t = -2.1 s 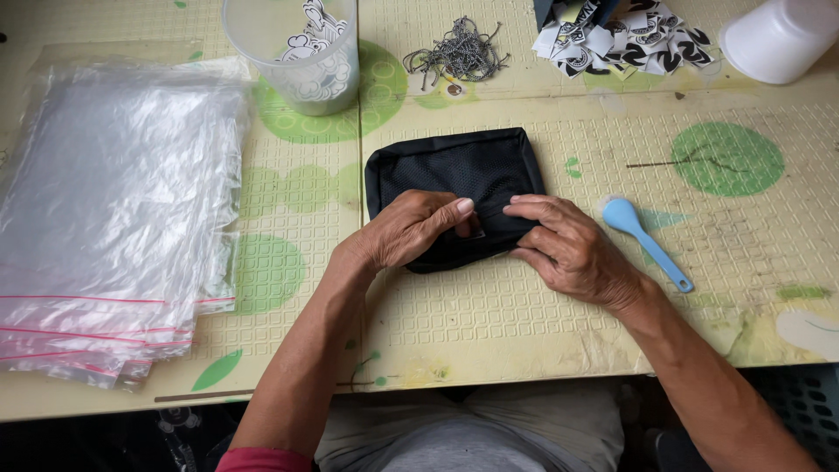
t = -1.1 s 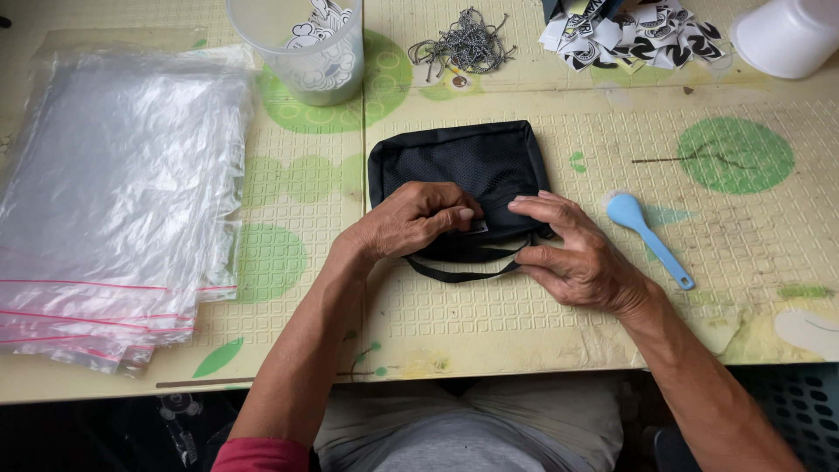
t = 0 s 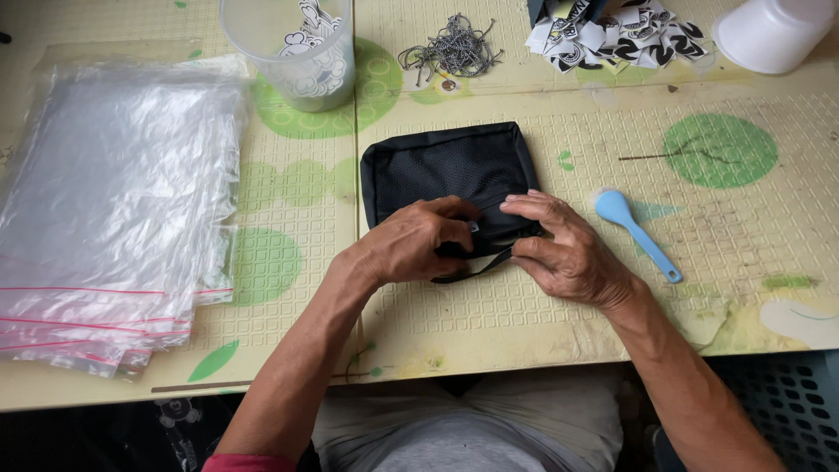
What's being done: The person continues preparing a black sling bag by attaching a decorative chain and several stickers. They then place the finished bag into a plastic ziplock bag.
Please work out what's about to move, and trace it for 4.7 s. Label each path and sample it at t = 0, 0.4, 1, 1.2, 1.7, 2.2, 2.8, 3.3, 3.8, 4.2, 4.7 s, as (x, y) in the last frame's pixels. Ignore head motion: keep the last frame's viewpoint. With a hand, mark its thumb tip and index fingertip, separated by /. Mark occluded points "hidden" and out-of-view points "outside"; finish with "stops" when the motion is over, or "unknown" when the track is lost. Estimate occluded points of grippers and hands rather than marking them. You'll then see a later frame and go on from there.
left hand: (463, 267)/(467, 254) (467, 260)/(468, 246) (459, 248)/(469, 239) (454, 247)/(465, 239) (451, 234)/(466, 234) (452, 239)/(456, 238) (480, 275)/(462, 247) (463, 256)/(460, 254) (465, 251)/(460, 251) (464, 249)/(458, 249) (464, 248)/(453, 247)
right hand: (504, 254)/(511, 252) (502, 256)/(513, 251) (521, 232)/(517, 238) (525, 230)/(516, 234) (522, 234)/(503, 237) (527, 227)/(525, 237) (523, 228)/(529, 242) (492, 235)/(507, 248) (484, 242)/(493, 245) (483, 238)/(494, 234) (477, 236)/(486, 237)

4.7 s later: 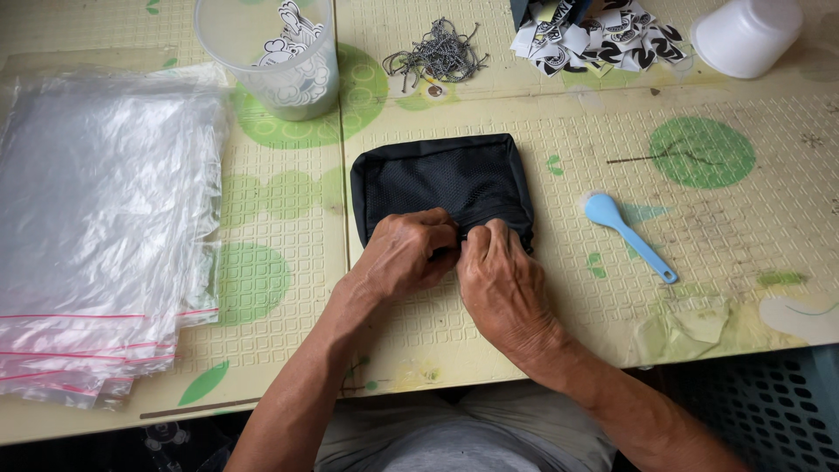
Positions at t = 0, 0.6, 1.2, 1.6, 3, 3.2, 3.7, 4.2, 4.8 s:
left hand: (457, 257)/(446, 257) (459, 252)/(451, 251) (477, 249)/(459, 243) (483, 250)/(458, 243) (485, 257)/(451, 248) stops
right hand: (470, 245)/(479, 246) (477, 248)/(479, 237) (516, 246)/(520, 238) (531, 266)/(532, 230) (524, 255)/(519, 257) (521, 247)/(528, 235) (521, 236)/(519, 224) (518, 264)/(509, 221) (517, 263)/(516, 223)

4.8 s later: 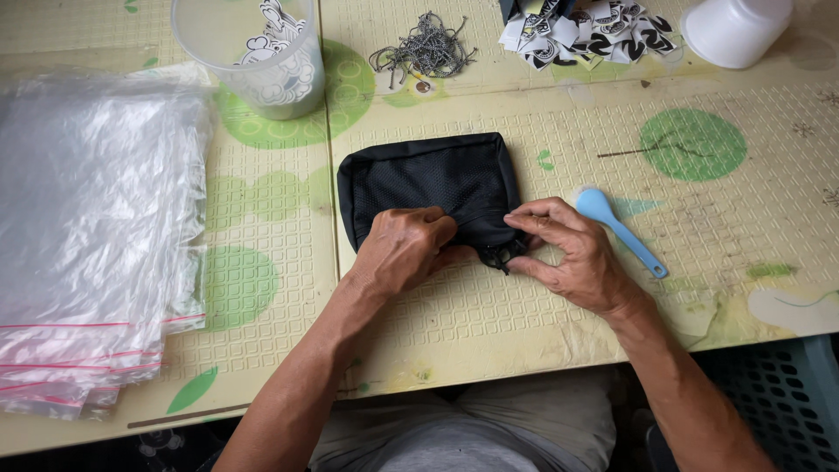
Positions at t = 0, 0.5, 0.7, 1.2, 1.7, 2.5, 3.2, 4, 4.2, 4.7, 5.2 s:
left hand: (471, 253)/(436, 247) (471, 255)/(438, 248) (467, 257)/(446, 245) (477, 249)/(475, 244) (481, 240)/(465, 239) (472, 249)/(467, 240) (467, 242)/(461, 244) (465, 236)/(454, 216) (465, 232)/(454, 199) (463, 221)/(455, 188) (426, 147)/(433, 140)
right hand: (506, 261)/(504, 220) (510, 240)/(504, 222) (510, 234)/(508, 223) (508, 239)/(501, 227) (503, 245)/(502, 221) (506, 230)/(507, 228) (496, 248)/(483, 258) (473, 231)/(475, 232) (480, 218)/(470, 223) (428, 81)/(429, 84) (423, 82)/(426, 84)

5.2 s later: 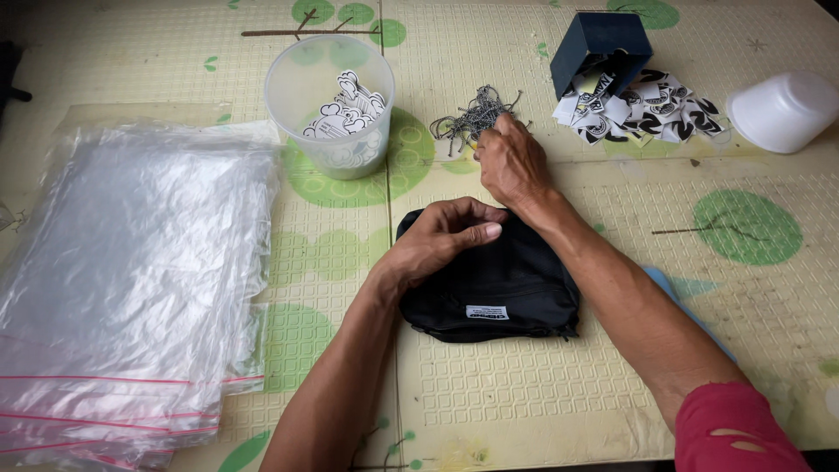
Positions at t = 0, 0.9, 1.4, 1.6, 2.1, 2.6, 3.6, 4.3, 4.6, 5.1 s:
thin gray chain cord: hidden (475, 199) (470, 208) (472, 213) (473, 216) (467, 222) (458, 229) (471, 226) (514, 253) (607, 311)
left hand: (504, 229)/(505, 218) (487, 194)/(471, 155) (474, 189)/(474, 189) (479, 189)/(479, 190) (468, 180)/(468, 176) (445, 208)/(440, 195) (436, 203)/(430, 204) (448, 207)/(433, 192) (511, 229)/(492, 219) (593, 330)/(582, 300)
right hand: (483, 151)/(485, 153) (513, 185)/(506, 195) (475, 219)/(477, 224) (480, 217)/(480, 222) (478, 221)/(479, 224) (479, 226)/(481, 230) (478, 243)/(478, 242) (488, 218)/(493, 206) (505, 245)/(508, 234) (612, 308)/(610, 313)

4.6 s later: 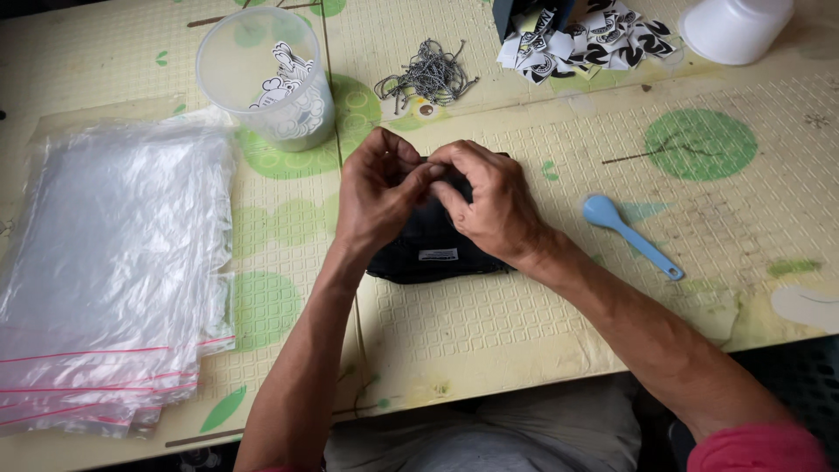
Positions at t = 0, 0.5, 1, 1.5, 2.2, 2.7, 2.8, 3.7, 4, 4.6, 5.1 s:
thin gray chain cord: (445, 190) (525, 229) (527, 271) (498, 253) (487, 249) (486, 252) (486, 253) (502, 255) stops
left hand: (437, 166)/(419, 159) (511, 248)/(502, 222) (490, 246)/(491, 241) (475, 234)/(480, 240) (477, 239)/(482, 246) (477, 240)/(482, 246) (476, 239)/(481, 247) (480, 243)/(484, 249) (481, 252)/(491, 249) (472, 256)/(464, 232) (474, 259)/(462, 237)
right hand: (427, 180)/(426, 169) (530, 226)/(527, 230) (513, 254)/(514, 256) (505, 250)/(504, 255) (496, 244)/(492, 251) (493, 246)/(492, 252) (492, 245)/(491, 252) (488, 255)/(490, 258) (486, 257)/(490, 257) (488, 253)/(490, 254) (491, 257)/(497, 250)

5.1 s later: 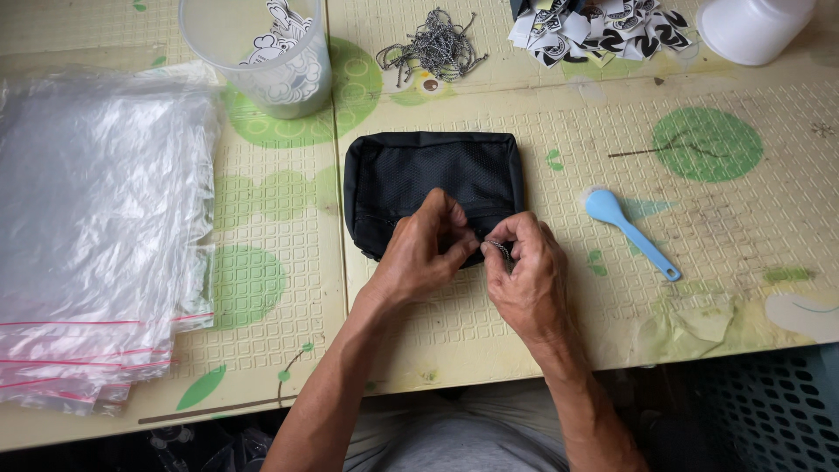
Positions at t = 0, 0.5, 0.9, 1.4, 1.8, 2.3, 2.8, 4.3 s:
left hand: (472, 248)/(461, 224) (473, 253)/(474, 224) (474, 252)/(480, 239) stops

